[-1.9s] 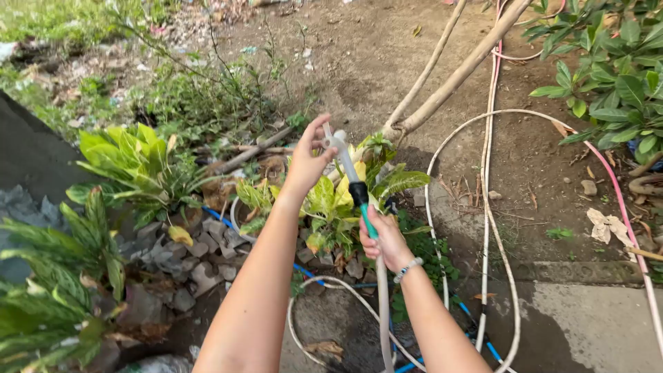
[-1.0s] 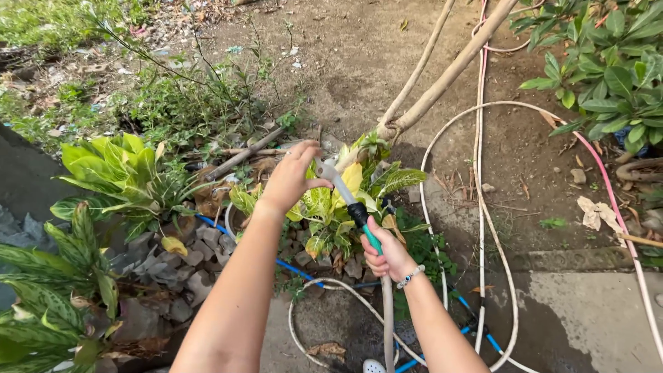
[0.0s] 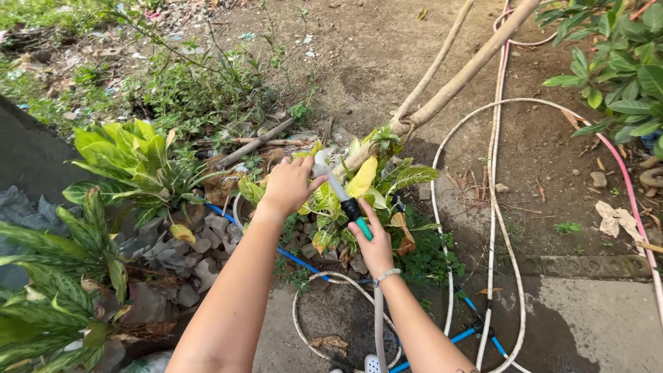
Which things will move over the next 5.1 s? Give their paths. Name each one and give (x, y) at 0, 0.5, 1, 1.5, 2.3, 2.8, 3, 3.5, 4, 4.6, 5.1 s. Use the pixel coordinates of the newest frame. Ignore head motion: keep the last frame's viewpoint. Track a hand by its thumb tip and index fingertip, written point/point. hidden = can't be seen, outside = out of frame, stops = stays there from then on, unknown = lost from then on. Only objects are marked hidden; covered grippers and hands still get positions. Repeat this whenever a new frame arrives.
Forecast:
garden hose with white tap nozzle: (351, 209) (353, 210) (358, 209) (366, 205) (367, 202) (378, 198) (381, 201) (382, 202) (384, 198) (379, 196) (378, 195)
left hand: (326, 177)/(309, 163) (332, 176)/(312, 168) (339, 174)/(318, 169) (342, 198)/(329, 191) (391, 249)/(393, 240) (399, 242)/(396, 225) (402, 251)/(393, 229) (407, 246)/(391, 226) (393, 234)/(388, 214) (331, 177)/(336, 172) (317, 164)/(322, 159)
right hand: (348, 224)/(362, 198) (343, 220)/(360, 193) (348, 218)/(364, 196) (365, 210)/(371, 196) (362, 205)/(367, 192) (372, 197)/(388, 190) (375, 197)/(382, 197) (386, 199)/(385, 199) (390, 195)/(386, 195) (385, 192)/(380, 191) (383, 192)/(379, 190)

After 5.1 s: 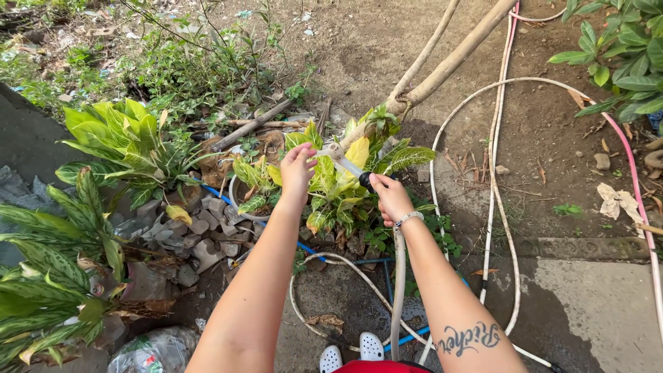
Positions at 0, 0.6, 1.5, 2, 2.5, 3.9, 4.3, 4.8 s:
garden hose with white tap nozzle: (367, 180) (367, 181) (360, 183) (358, 189) (360, 190) (353, 178) (351, 178) (350, 164)
left hand: (305, 149)/(311, 144) (279, 146)/(282, 140) (266, 151)/(271, 143) (257, 168)/(262, 158) (266, 166)/(269, 156) (272, 152)/(275, 143) (301, 153)/(303, 143) (313, 147)/(316, 142)
right hand: (372, 177)/(368, 175) (372, 178)/(371, 177) (366, 181)/(366, 177) (362, 188)/(364, 183) (366, 191)/(365, 185) (360, 178)/(358, 171) (360, 177)/(354, 171) (357, 163)/(353, 158)

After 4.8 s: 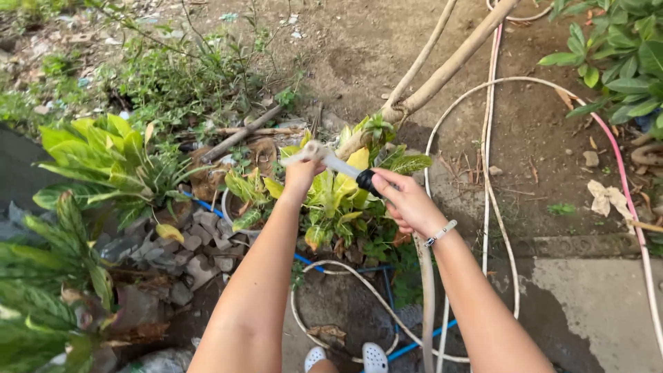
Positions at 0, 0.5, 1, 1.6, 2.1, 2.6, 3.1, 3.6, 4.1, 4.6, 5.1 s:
garden hose with white tap nozzle: (367, 180) (354, 174) (374, 157) (394, 147) (390, 145) (400, 142) (414, 143) (401, 140) (398, 140) (409, 151) (432, 156)
left hand: (319, 159)/(321, 152) (317, 154)/(316, 143) (326, 144)/(329, 135) (340, 139)/(341, 135) (339, 138)/(339, 133) (353, 136)/(357, 131) (364, 135)/(369, 131) (356, 133)/(359, 129) (351, 132)/(358, 132) (362, 134)/(367, 132) (385, 146)/(393, 152)
right hand: (376, 181)/(368, 173) (362, 174)/(360, 166) (381, 156)/(374, 152) (403, 147)/(396, 142) (400, 144)/(391, 139) (410, 140)/(403, 138) (424, 141)/(415, 138) (409, 139)/(403, 134) (406, 139)/(403, 136) (417, 149)/(414, 147) (441, 155)/(434, 153)

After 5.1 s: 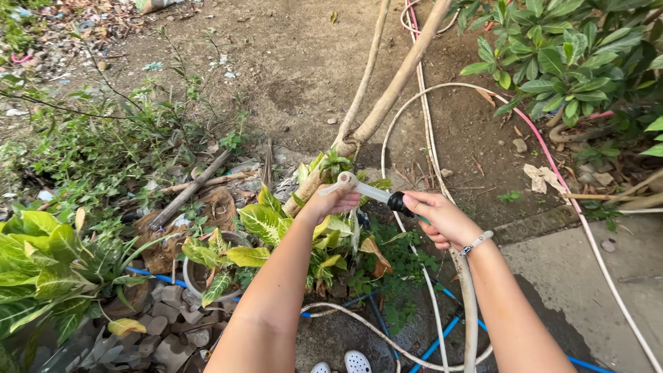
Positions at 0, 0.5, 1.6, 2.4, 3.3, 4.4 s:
garden hose with white tap nozzle: (398, 202) (415, 203) (389, 195) (370, 174) (371, 221) (392, 219)
left hand: (347, 187)/(356, 191) (356, 186)/(364, 189) (333, 181)/(342, 180) (298, 172)/(307, 169) (310, 221)/(310, 215) (315, 210)/(321, 207)
right hand: (407, 201)/(399, 196) (424, 203)/(417, 196) (398, 199)/(391, 188) (375, 174)/(373, 166) (382, 219)/(368, 213) (402, 217)/(389, 211)

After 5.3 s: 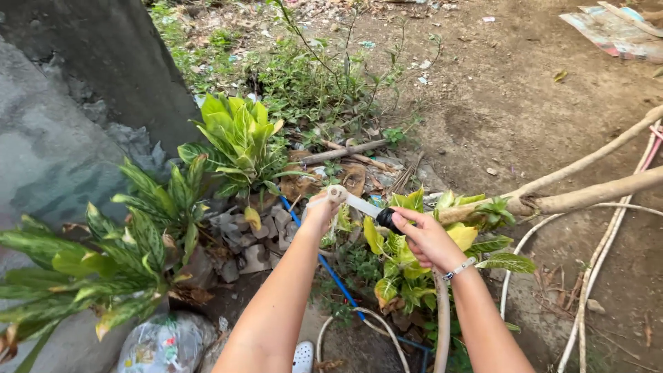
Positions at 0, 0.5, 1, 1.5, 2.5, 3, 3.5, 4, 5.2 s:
garden hose with white tap nozzle: (386, 218) (360, 207) (363, 205) (367, 202) (369, 207) (358, 225) (364, 231) (329, 231) (321, 234)
left hand: (336, 195)/(341, 193) (327, 185)/(332, 182) (328, 186)/(333, 184) (326, 184)/(332, 181) (324, 181)/(330, 179) (319, 190)/(324, 195) (318, 193)/(327, 191) (298, 192)/(304, 192) (288, 195)/(294, 192)
right hand: (396, 218)/(388, 211) (365, 209)/(363, 202) (370, 205)/(365, 199) (373, 202)/(370, 196) (375, 207)/(371, 203) (365, 226)/(359, 219) (369, 233)/(365, 224) (334, 233)/(331, 224) (327, 235)/(323, 225)

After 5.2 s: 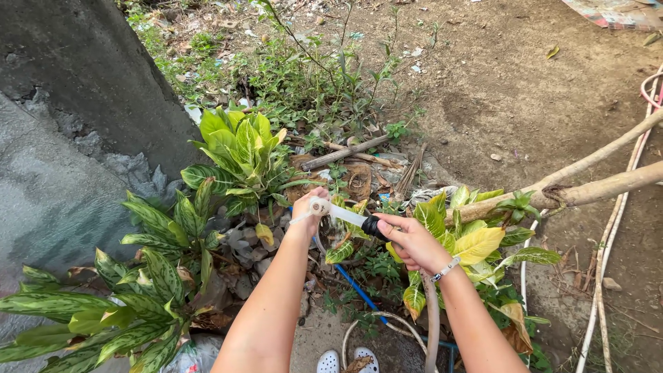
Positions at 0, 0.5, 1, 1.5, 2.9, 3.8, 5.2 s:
garden hose with white tap nozzle: (372, 225) (381, 223) (387, 221) (447, 230) (461, 243) (467, 243) (603, 215)
left hand: (317, 190)/(321, 186) (327, 184)/(331, 182) (335, 179)/(338, 178) (390, 184)/(396, 185) (403, 193)/(410, 191) (411, 192)/(417, 192) (466, 172)/(477, 171)
right hand: (380, 225)/(370, 215) (389, 223)/(379, 216) (395, 221)/(386, 214) (456, 232)/(448, 224) (471, 245)/(460, 238) (475, 247)/(466, 239) (616, 218)/(610, 207)

